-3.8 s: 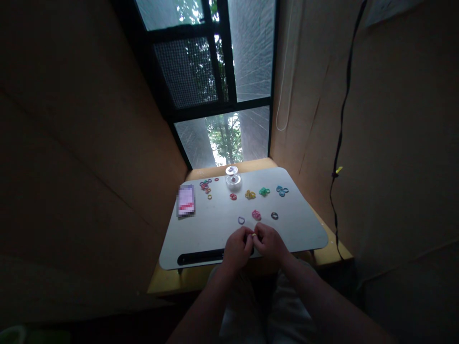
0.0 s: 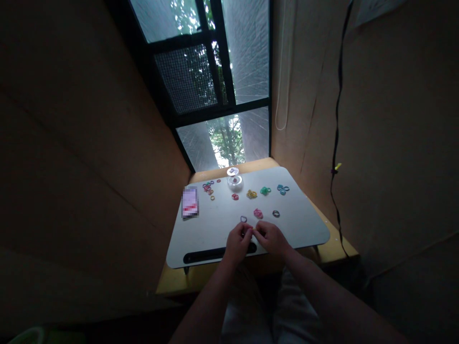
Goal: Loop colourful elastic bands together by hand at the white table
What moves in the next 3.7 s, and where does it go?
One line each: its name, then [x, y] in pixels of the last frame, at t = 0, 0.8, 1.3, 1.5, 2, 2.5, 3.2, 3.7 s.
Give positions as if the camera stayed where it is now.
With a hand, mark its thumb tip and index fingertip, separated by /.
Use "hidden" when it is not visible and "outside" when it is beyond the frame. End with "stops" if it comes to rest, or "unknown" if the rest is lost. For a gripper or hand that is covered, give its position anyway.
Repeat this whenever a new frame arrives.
small red and yellow looped elastic bands: [253, 230] [253, 230] [254, 231] [254, 230] [250, 229] [253, 229] [253, 227] [245, 200]
left hand: [252, 230]/[252, 233] [251, 232]/[252, 232] [251, 232]/[252, 233] [252, 232]/[253, 233] [247, 226]/[247, 227] [252, 229]/[251, 231] [253, 225]/[250, 229] [245, 200]/[243, 202]

